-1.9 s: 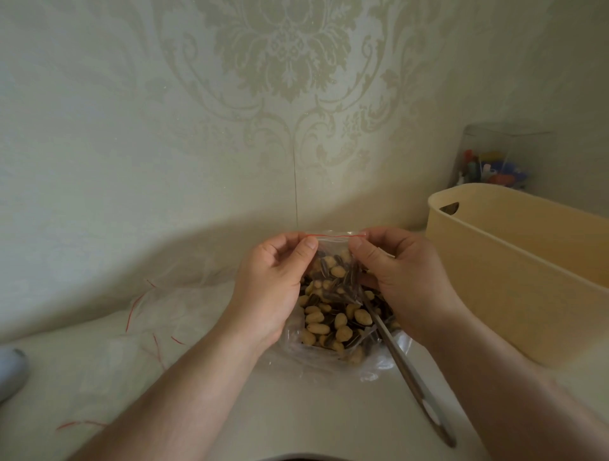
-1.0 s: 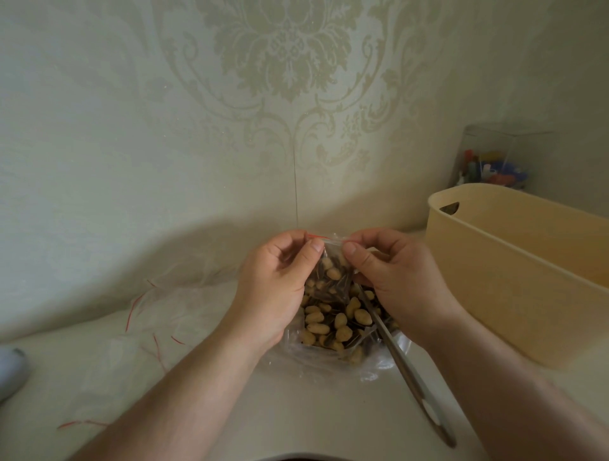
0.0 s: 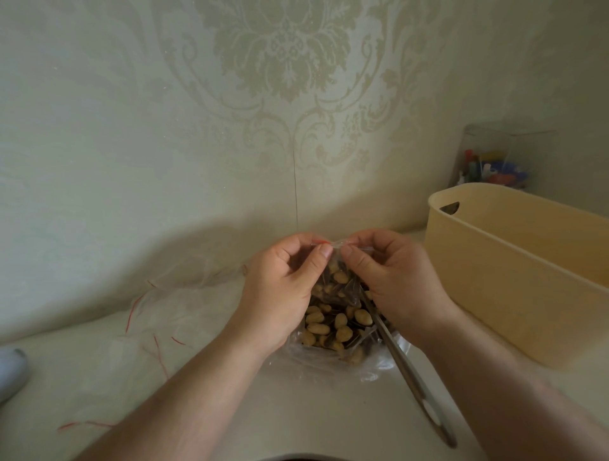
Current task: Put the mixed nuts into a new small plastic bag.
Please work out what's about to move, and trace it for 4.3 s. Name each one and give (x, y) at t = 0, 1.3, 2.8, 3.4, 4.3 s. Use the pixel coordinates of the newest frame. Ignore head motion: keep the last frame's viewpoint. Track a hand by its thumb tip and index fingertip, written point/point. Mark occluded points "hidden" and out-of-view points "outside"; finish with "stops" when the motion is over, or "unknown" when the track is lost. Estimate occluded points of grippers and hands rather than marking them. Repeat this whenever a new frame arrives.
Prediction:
small clear zip bag of mixed nuts: (335, 273) (335, 274) (339, 254) (334, 265) (339, 265)
left hand: (327, 247)/(335, 245) (325, 246)/(328, 241) (308, 230)/(317, 227) (307, 233)/(320, 237) (339, 259)/(337, 249)
right hand: (344, 249)/(342, 252) (344, 248)/(347, 249) (349, 253)/(332, 231) (348, 254)/(327, 243) (355, 237)/(331, 245)

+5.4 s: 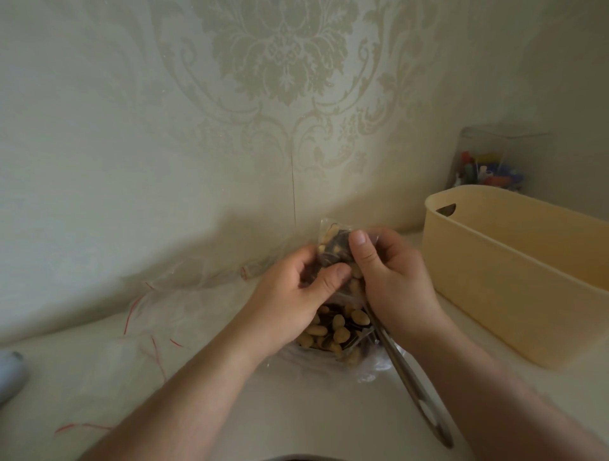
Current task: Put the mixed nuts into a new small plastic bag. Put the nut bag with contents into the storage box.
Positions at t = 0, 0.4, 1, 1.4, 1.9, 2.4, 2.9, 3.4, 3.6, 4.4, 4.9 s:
small clear zip bag of mixed nuts: (340, 259) (333, 264) (402, 221) (593, 216) (550, 278) (483, 267) (497, 278) (506, 279) (515, 257) hidden hidden
beige plastic storage box: (525, 272) (525, 272) (525, 272) (502, 273) (539, 273) (532, 281) (547, 284) (528, 275) (520, 257) (519, 268) (519, 268)
left hand: (351, 260)/(351, 254) (337, 253)/(325, 245) (354, 188)/(367, 209) (501, 242)/(502, 209) (548, 269)/(542, 187) (522, 278)/(512, 208) (530, 280)/(512, 202) (498, 259)/(488, 206) (487, 238)/(469, 205) (291, 324)/(290, 298) (250, 268)/(254, 239)
right hand: (357, 230)/(344, 249) (344, 243)/(340, 238) (421, 196)/(427, 191) (570, 191)/(585, 183) (547, 245)/(537, 234) (493, 250)/(472, 233) (478, 296)/(477, 291) (489, 255)/(477, 254) (500, 233)/(496, 238) (388, 247)/(382, 250) (366, 270)/(357, 272)

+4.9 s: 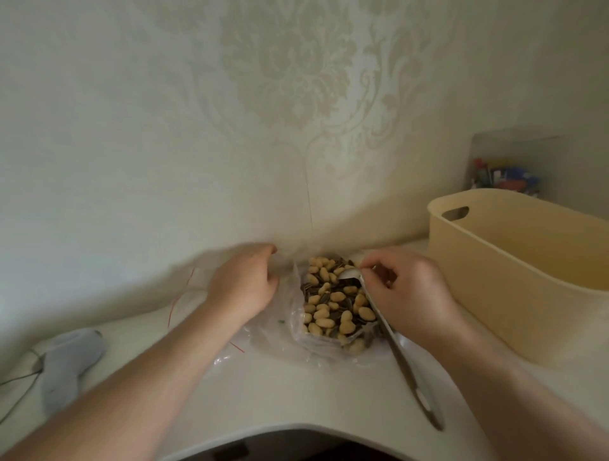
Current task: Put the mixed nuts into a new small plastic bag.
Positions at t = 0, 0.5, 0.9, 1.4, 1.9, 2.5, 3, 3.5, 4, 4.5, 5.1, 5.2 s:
small clear zip bag with red seal: hidden (258, 269) (345, 254) (348, 263) (337, 246) (330, 276) (326, 271) (296, 261) (311, 271) (306, 269) (311, 279) (309, 278)
long metal spoon: (394, 344) (394, 344) (394, 344) (394, 344) (394, 344) (394, 344) (394, 344) (383, 341) (375, 281) (384, 233) (352, 264) (363, 256)
left hand: (272, 270)/(276, 245) (268, 248)/(268, 248) (341, 259)/(342, 245) (322, 267)/(327, 253) (318, 263)/(319, 259) (320, 263)/(315, 276) (344, 293)/(333, 240) (318, 266)/(306, 235) (332, 279)/(318, 251) (327, 268)/(310, 248) (336, 274)/(324, 293) (336, 273)/(326, 292)
right hand: (369, 270)/(361, 272) (367, 269)/(359, 273) (360, 240)/(399, 198) (370, 248)/(375, 231) (340, 258)/(350, 253) (344, 265)/(338, 271) (339, 269)/(341, 276) (397, 336)/(366, 331) (361, 270)/(345, 262) (382, 231)/(395, 260) (353, 264)/(366, 290) (359, 254)/(373, 288)

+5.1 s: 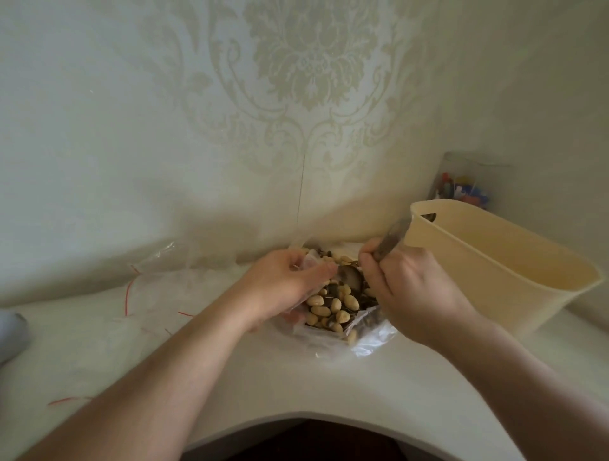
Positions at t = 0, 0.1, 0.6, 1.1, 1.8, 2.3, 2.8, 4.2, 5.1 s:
small clear zip bag with red seal: (308, 265) (307, 264) (297, 236) (329, 261) (329, 261) (326, 260) (320, 254) (301, 259) (316, 252)
long metal spoon: (381, 250) (386, 244) (414, 241) (456, 192) (391, 176) (387, 175) (430, 167) (360, 238) (433, 187)
left hand: (336, 262)/(320, 280) (337, 260)/(323, 279) (324, 218)/(312, 220) (361, 271)/(335, 248) (363, 270)/(339, 258) (360, 265)/(336, 262) (352, 257)/(335, 249) (315, 232)/(312, 236) (348, 259)/(318, 225)
right hand: (363, 252)/(372, 278) (367, 244)/(374, 278) (399, 247)/(385, 256) (438, 191)/(421, 211) (373, 183)/(377, 202) (369, 180)/(372, 197) (411, 170)/(399, 188) (343, 237)/(337, 256) (411, 187)/(399, 205)

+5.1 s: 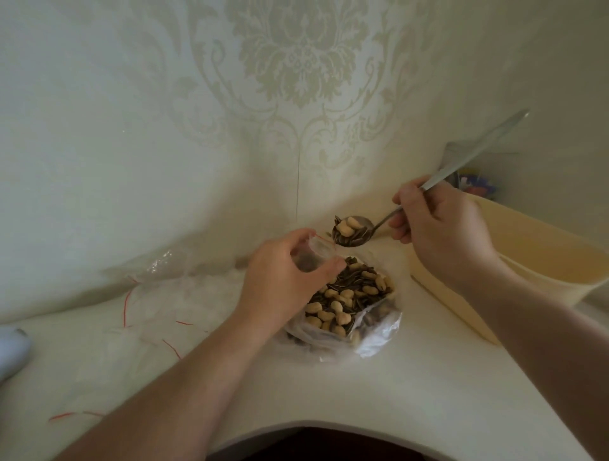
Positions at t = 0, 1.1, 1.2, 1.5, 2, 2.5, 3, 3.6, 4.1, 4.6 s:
small clear zip bag with red seal: (314, 255) (312, 255) (312, 254) (306, 248) (309, 258) (306, 252) (320, 249) (343, 253) (339, 249) (337, 255)
long metal spoon: (430, 183) (373, 191) (385, 191) (398, 223) (398, 307) (396, 335) stops
left hand: (346, 260)/(315, 226) (348, 258)/(329, 250) (344, 256)/(328, 245) (315, 223)/(287, 201) (294, 219)/(304, 214) (339, 265)/(331, 248) (338, 259)/(328, 236) (345, 242)/(338, 234) (327, 225)/(331, 227) (314, 237)/(316, 231)
right hand: (409, 183)/(398, 202) (356, 190)/(357, 207) (364, 187)/(362, 199) (386, 218)/(376, 225) (390, 298)/(362, 276) (394, 279)/(372, 260) (337, 224)/(330, 236) (353, 227)/(349, 233) (357, 230)/(353, 231) (354, 235)/(347, 240)

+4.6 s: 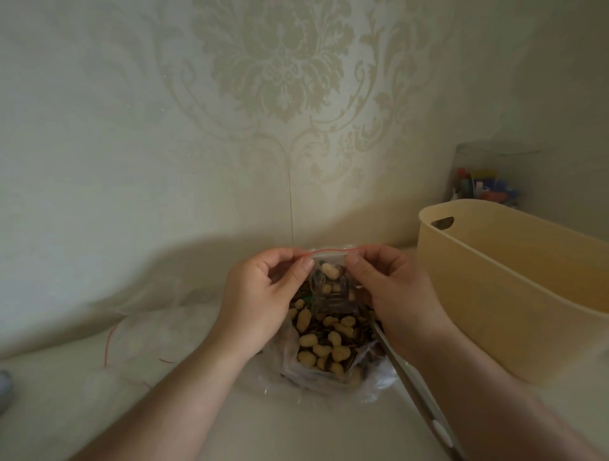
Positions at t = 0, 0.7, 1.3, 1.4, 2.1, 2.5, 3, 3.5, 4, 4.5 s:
small clear zip bag with red seal: (332, 280) (330, 284) (330, 288) (330, 290) (327, 290) (329, 292) (327, 293) (329, 295) (327, 286) (339, 270)
left hand: (305, 261)/(308, 254) (302, 261)/(307, 258) (313, 262)/(316, 260) (316, 264)/(320, 259) (312, 265)/(318, 265) (318, 269)/(322, 268) (318, 272)/(324, 270) (321, 273)/(327, 272) (314, 262)/(319, 262) (341, 285)/(329, 256)
right hand: (350, 257)/(343, 262) (350, 257)/(348, 263) (345, 261)/(341, 267) (343, 261)/(341, 269) (341, 263)/(338, 266) (337, 266)/(335, 268) (334, 272)/(331, 269) (332, 274)/(332, 273) (340, 266)/(342, 266) (364, 252)/(360, 262)

